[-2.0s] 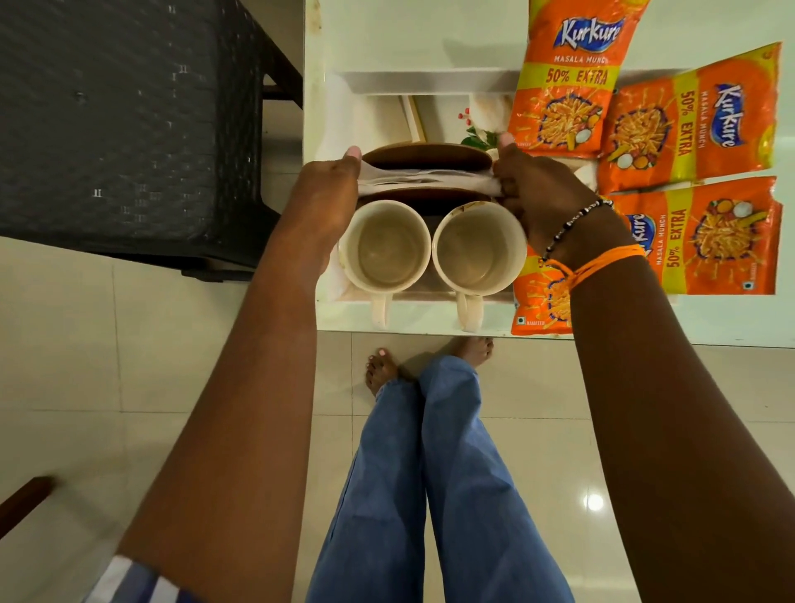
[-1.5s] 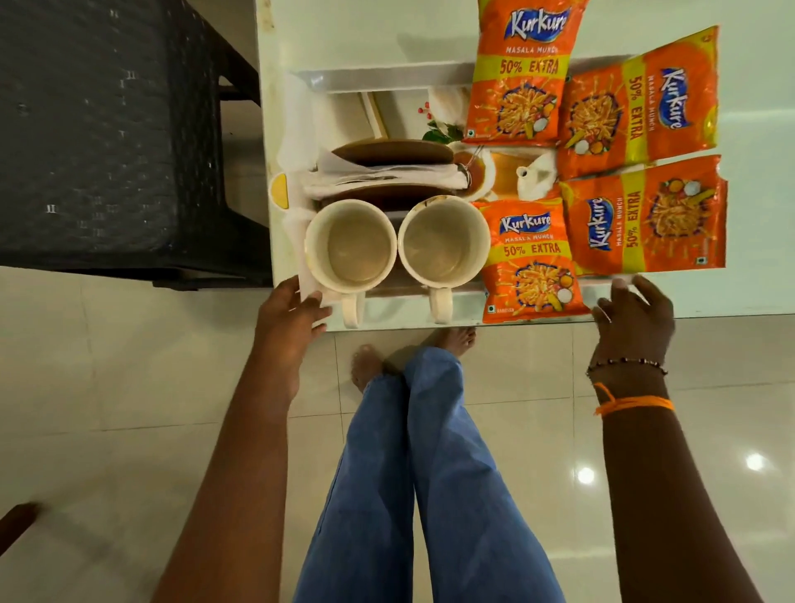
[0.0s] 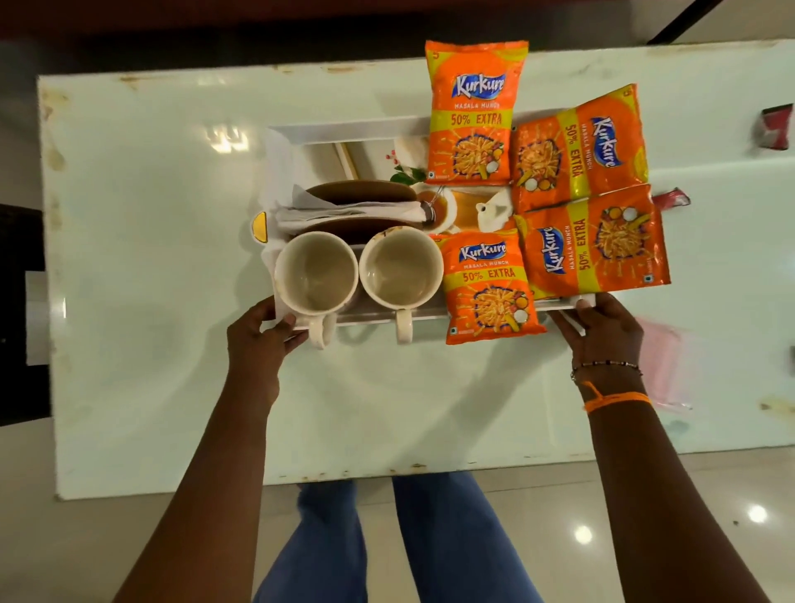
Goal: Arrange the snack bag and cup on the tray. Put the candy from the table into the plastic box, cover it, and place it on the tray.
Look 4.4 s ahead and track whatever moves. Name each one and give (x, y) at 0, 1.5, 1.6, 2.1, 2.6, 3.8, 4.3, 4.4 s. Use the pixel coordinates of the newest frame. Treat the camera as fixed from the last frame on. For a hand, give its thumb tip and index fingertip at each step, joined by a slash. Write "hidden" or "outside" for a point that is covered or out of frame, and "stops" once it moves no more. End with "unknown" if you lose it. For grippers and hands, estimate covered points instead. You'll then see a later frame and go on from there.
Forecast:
white serving tray: (437, 218) (407, 215) stops
clear plastic box: (658, 367) (635, 375) (647, 367) (696, 349) (742, 321) (768, 256) (748, 288) (747, 303)
pink plastic lid: (658, 359) (648, 346) (664, 341) (721, 322) (749, 326) stops
red wrapped candy: (776, 127) (776, 127) (776, 127) (776, 127) (776, 127) (792, 179) (765, 289) (765, 302)
left hand: (295, 318)/(290, 296) (696, 376)/(626, 327) (706, 367)/(641, 327) (767, 346)/(675, 322) (768, 369)/(744, 285) outside/(760, 219) outside/(732, 261) outside/(729, 271)
right hand: (575, 304)/(574, 291) (697, 365)/(672, 352) (710, 357)/(680, 352) (768, 325)/(743, 325) outside outside outside/(779, 217) (748, 201)/(724, 192)

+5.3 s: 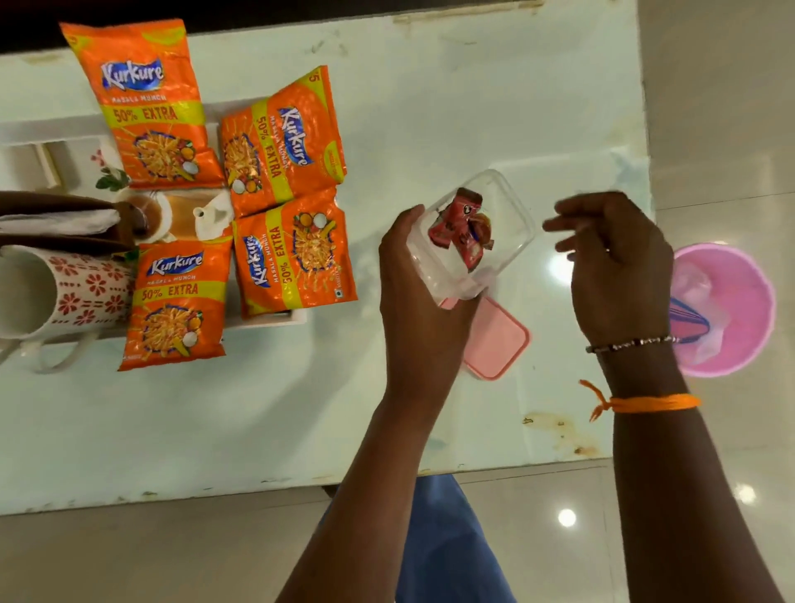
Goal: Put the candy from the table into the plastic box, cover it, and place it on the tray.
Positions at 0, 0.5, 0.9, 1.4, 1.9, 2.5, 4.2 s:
clear plastic box: (471, 236) (513, 178) (475, 191) (421, 235) (405, 230) (399, 245) outside
pink plastic lid: (489, 336) (464, 331) (549, 240) (461, 305) (466, 321) (550, 214) outside
blue and gold wrapped candy: (481, 230) (545, 167) (502, 201) (445, 236) (430, 234) (439, 238) hidden
red wrapped candy: (466, 241) (520, 190) (478, 206) (430, 243) (413, 242) (419, 254) hidden
red wrapped candy: (455, 216) (493, 161) (463, 169) (415, 214) (401, 206) (406, 219) hidden
left hand: (489, 274)/(416, 214) (517, 241)/(443, 169) (477, 250)/(421, 164) (431, 277)/(375, 202) (410, 276)/(352, 193) (397, 309)/(352, 207) outside
right hand: (589, 231)/(557, 202) (439, 359)/(461, 292) (546, 242)/(587, 206) (456, 302)/(500, 250) (479, 288)/(510, 255) (589, 206)/(576, 215) outside

